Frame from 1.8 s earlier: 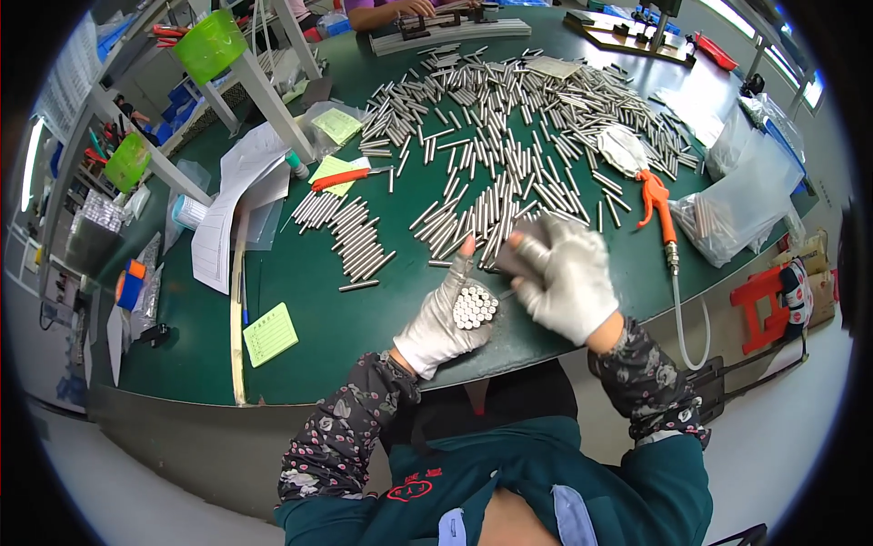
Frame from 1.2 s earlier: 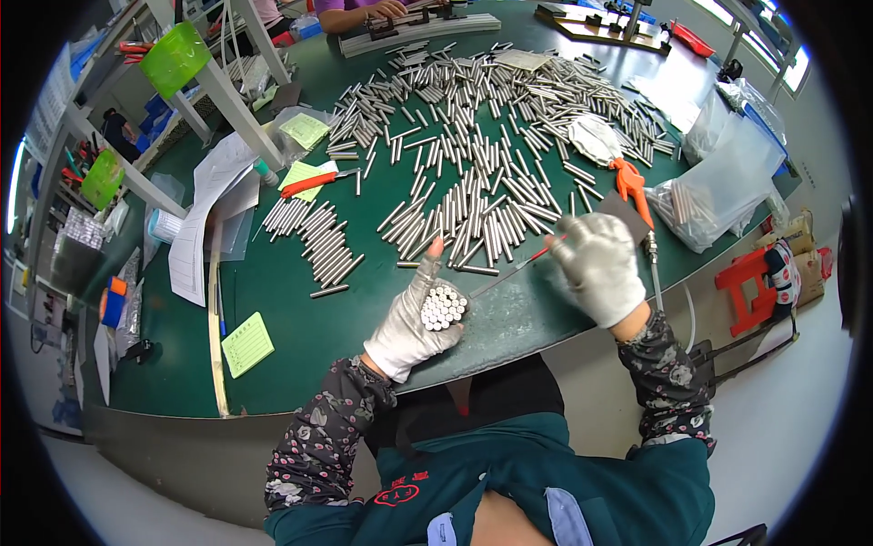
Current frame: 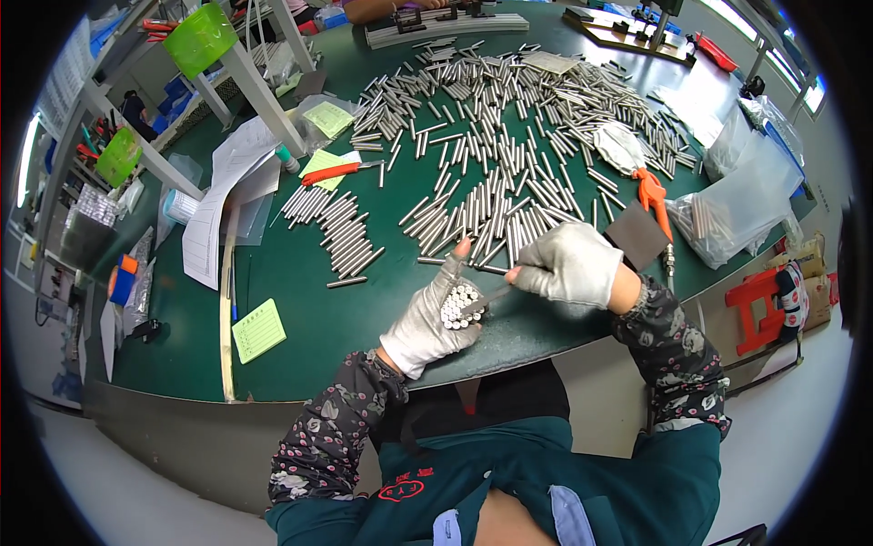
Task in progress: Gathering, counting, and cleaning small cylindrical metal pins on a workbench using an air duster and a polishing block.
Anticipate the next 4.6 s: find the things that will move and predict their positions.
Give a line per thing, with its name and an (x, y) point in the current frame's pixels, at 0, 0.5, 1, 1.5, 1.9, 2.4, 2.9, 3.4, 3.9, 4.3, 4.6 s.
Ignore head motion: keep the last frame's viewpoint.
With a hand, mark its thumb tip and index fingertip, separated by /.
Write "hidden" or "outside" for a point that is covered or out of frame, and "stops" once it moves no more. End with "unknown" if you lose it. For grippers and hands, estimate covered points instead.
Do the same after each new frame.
small red-handled metal file: (492, 296) (488, 290) (472, 308) (482, 302) (497, 266) (498, 269) (489, 281) (472, 299) (472, 311) (487, 273) (490, 258)
right hand: (511, 278)/(534, 276) (500, 274)/(518, 258) (487, 285)/(500, 270) (499, 271)/(518, 256) (504, 263)/(524, 247) (511, 266)/(527, 251) (507, 272)/(523, 259) (492, 277)/(510, 260) (492, 283)/(512, 271) (502, 270)/(514, 261) (501, 248)/(516, 240)

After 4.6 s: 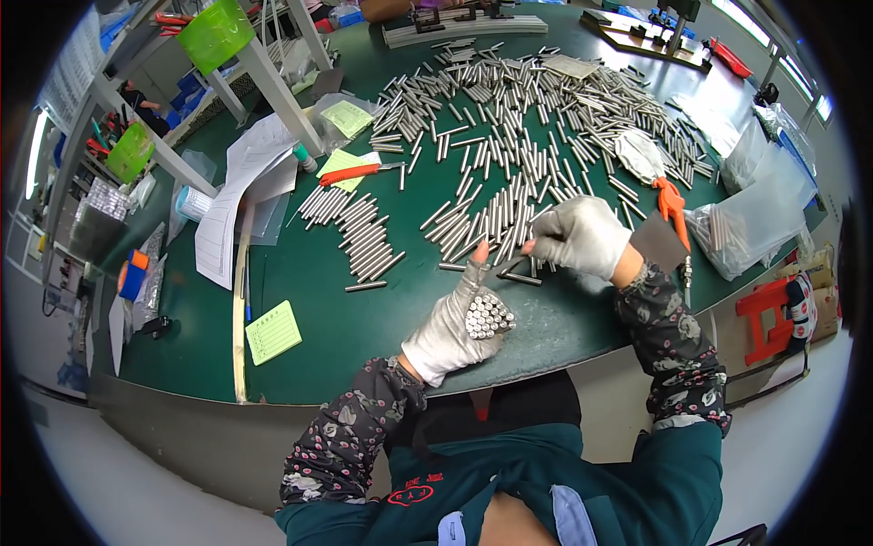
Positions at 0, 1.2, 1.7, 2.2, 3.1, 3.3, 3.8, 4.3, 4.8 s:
small red-handled metal file: (513, 265) (502, 286) (518, 261) (529, 278) (544, 299) (570, 280) (622, 320) stops
left hand: (504, 343)/(479, 241) (500, 343)/(479, 240) (498, 341)/(479, 242) (495, 341)/(484, 244) (492, 337)/(485, 245) (494, 337)/(486, 246) (503, 348)/(485, 247) (497, 340)/(493, 252) (494, 347)/(497, 259)
right hand: (523, 255)/(538, 247) (516, 266)/(532, 256) (527, 254)/(541, 246) (535, 273)/(546, 264) (554, 281)/(564, 276) (573, 277)/(582, 276) (501, 332)/(503, 310) (520, 328)/(523, 302) (640, 267)/(661, 213)

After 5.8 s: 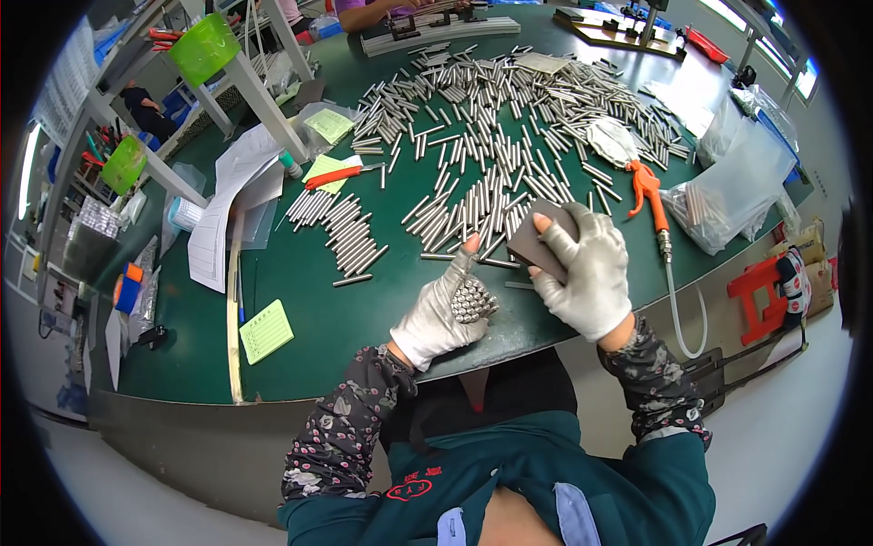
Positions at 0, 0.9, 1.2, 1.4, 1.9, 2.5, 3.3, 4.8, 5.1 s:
bundle of metal pins: (472, 300) (467, 310) (466, 313) (465, 315) (465, 319) (467, 307) (470, 304) (458, 312) (463, 313)
dark brown polishing block: (543, 240) (485, 300) (490, 277) (484, 293) (488, 284) (491, 268) (524, 245) (545, 260) (545, 260)
left hand: (484, 328)/(472, 236) (489, 329)/(458, 231) (494, 332)/(458, 236) (489, 326)/(457, 229) (489, 333)/(459, 240) (487, 325)/(455, 229) (487, 335)/(464, 238) (473, 356)/(448, 244) (474, 355)/(466, 257)
right hand: (525, 294)/(523, 239) (500, 324)/(486, 271) (500, 314)/(485, 261) (497, 313)/(489, 256) (499, 305)/(491, 248) (496, 304)/(489, 252) (513, 292)/(513, 243) (471, 329)/(462, 286) (471, 331)/(464, 287)

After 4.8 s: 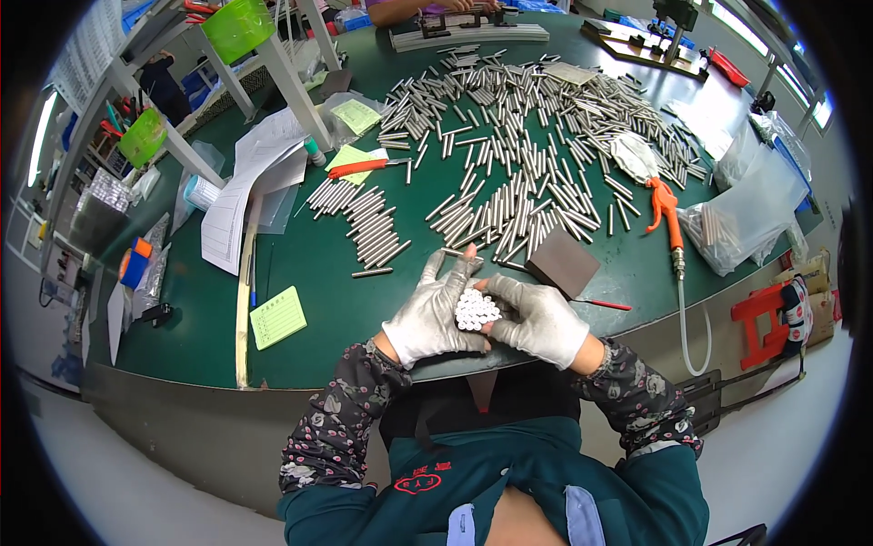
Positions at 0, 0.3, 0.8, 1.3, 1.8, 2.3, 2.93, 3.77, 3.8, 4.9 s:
bundle of metal pins: (476, 310) (480, 312) (474, 312) (471, 310) (473, 306) (496, 304) (496, 296) (468, 306) (468, 307) (472, 297)
left hand: (486, 355)/(471, 242) (487, 355)/(487, 256) (493, 345)/(497, 267) (493, 349)/(493, 264) (495, 343)/(494, 269) (503, 332)/(509, 274) (495, 330)/(502, 272) (479, 350)/(478, 273) (480, 349)/(479, 274) (492, 323)/(482, 265)
right hand: (488, 328)/(481, 284) (488, 329)/(483, 286) (480, 333)/(479, 290) (476, 333)/(477, 293) (476, 328)/(475, 283) (493, 328)/(499, 281) (492, 320)/(500, 276) (480, 328)/(480, 282) (479, 328)/(480, 282) (510, 324)/(522, 274)

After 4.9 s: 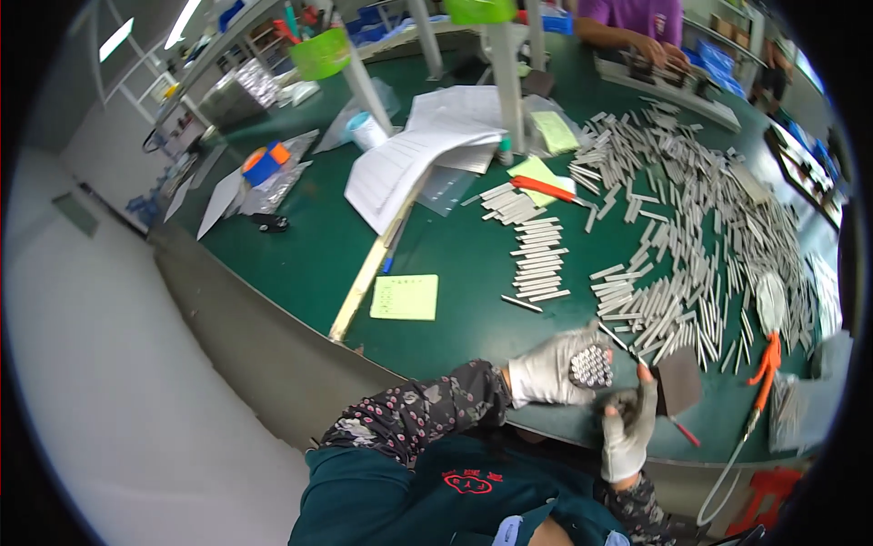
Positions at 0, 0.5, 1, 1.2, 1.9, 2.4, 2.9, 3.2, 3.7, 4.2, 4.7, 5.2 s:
bundle of metal pins: (591, 366) (434, 371) (256, 446) (250, 460) (173, 338) (156, 308) (154, 275) (153, 253) (159, 231) stops
left hand: (593, 397)/(614, 342) (439, 381)/(445, 351) (260, 444)/(266, 439) (256, 465)/(252, 454) (176, 344)/(172, 334) (156, 320)/(152, 309) (155, 279)/(154, 273) (153, 250)/(158, 252) (157, 229)/(164, 231) stops
right hand: (607, 406)/(637, 366) (583, 389)/(586, 370) (296, 335)/(301, 326) (280, 358)/(285, 352) (189, 292)/(194, 292) (171, 265)/(175, 259) (180, 231)/(183, 222) (181, 225)/(184, 220) (177, 218)/(180, 213) (181, 219)/(187, 211) (184, 211)/(191, 205) (184, 211)/(191, 205)

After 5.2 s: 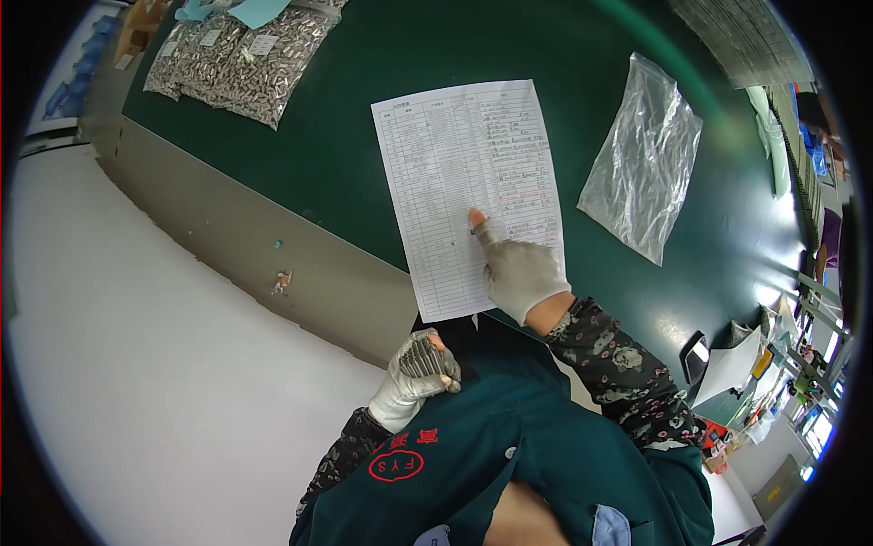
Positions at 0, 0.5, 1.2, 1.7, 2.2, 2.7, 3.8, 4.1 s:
bundle of metal pins: (426, 360) (428, 358) (430, 360) (434, 356) (454, 366) (511, 402) (602, 405) (621, 421)
left hand: (450, 385)/(438, 346) (452, 384)/(440, 345) (452, 386)/(442, 345) (454, 383)/(446, 342) (484, 384)/(489, 332) (524, 416)/(534, 373) (587, 401)/(590, 389) (610, 413)/(611, 410)
right hand: (497, 265)/(485, 212) (495, 268)/(486, 214) (490, 266)/(493, 214) (480, 335)/(481, 275) (464, 396)/(455, 344) (509, 423)/(518, 390) (589, 429)/(646, 413) (614, 443)/(646, 430)

